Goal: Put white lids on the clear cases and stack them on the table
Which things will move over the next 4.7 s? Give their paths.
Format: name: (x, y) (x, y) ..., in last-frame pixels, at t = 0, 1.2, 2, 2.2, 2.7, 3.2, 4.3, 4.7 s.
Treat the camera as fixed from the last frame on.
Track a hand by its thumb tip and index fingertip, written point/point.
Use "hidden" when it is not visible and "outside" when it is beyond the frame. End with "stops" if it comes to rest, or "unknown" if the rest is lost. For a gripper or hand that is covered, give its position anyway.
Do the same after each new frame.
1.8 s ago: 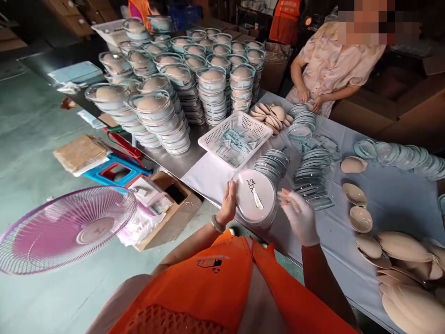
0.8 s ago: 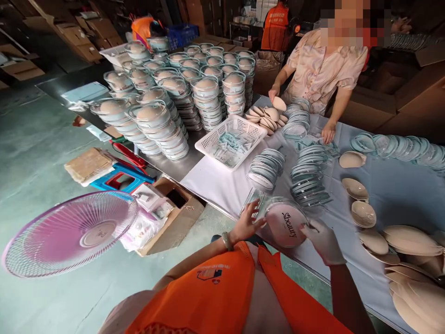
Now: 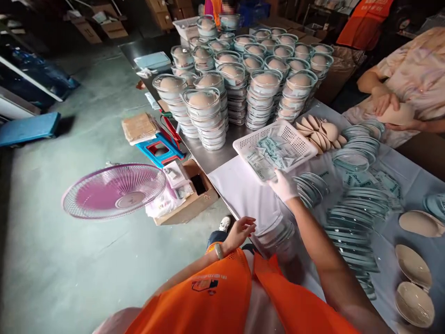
small white 'beauty' packet in clear wrapper: (270, 173) (288, 208) (261, 216) (257, 215) (246, 228) (241, 227) (255, 205) (261, 205)
left hand: (258, 225)/(255, 222) (265, 188)/(266, 194) (263, 207)/(265, 211) (260, 205)/(261, 213) (254, 218)/(250, 223) (247, 217)/(244, 217) (256, 196)/(260, 197) (264, 203)/(266, 206)
right hand: (270, 181)/(273, 171) (286, 211)/(283, 211) (267, 206)/(262, 204) (263, 211)/(257, 207) (253, 224)/(252, 222) (253, 220)/(249, 224) (268, 207)/(265, 203) (271, 212)/(268, 207)

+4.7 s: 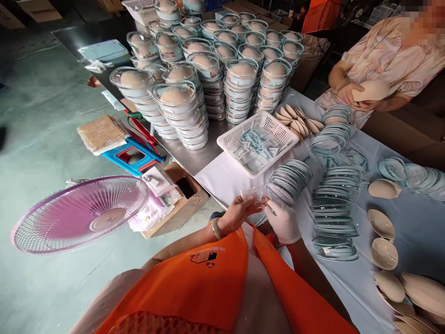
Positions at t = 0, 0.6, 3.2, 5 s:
small white 'beauty' packet in clear wrapper: (255, 198) (255, 203) (206, 189) (274, 226)
left hand: (259, 195)/(261, 198) (262, 199)/(265, 200) (216, 194)/(211, 198) (278, 230)/(270, 229)
right hand: (266, 203)/(262, 198) (267, 202)/(264, 206) (208, 194)/(209, 198) (280, 227)/(278, 227)

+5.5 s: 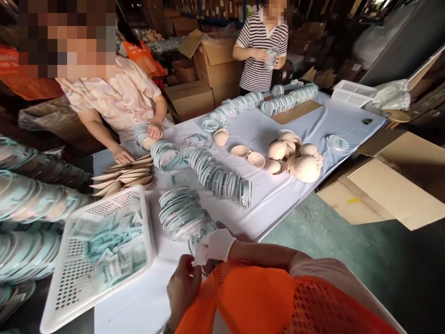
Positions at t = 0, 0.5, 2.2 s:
small white 'beauty' packet in clear wrapper: (199, 258) (197, 238) (195, 258)
left hand: (194, 265)/(192, 260) (209, 249)/(190, 233) (188, 235)/(192, 244)

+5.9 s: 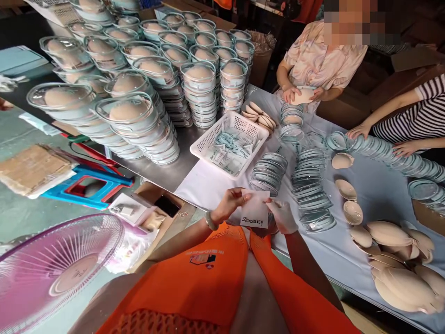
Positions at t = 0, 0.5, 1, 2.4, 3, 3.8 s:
small white 'beauty' packet in clear wrapper: (255, 211) (281, 180) (244, 220) (258, 223) (260, 221) (268, 224)
left hand: (252, 197)/(250, 198) (238, 185)/(237, 175) (239, 215)/(239, 211) (258, 223)/(257, 228) (271, 209)/(263, 213) (278, 210)/(265, 215)
right hand: (265, 199)/(263, 205) (282, 184)/(283, 191) (257, 214)/(254, 217) (254, 228)/(248, 231) (267, 210)/(269, 218) unknown

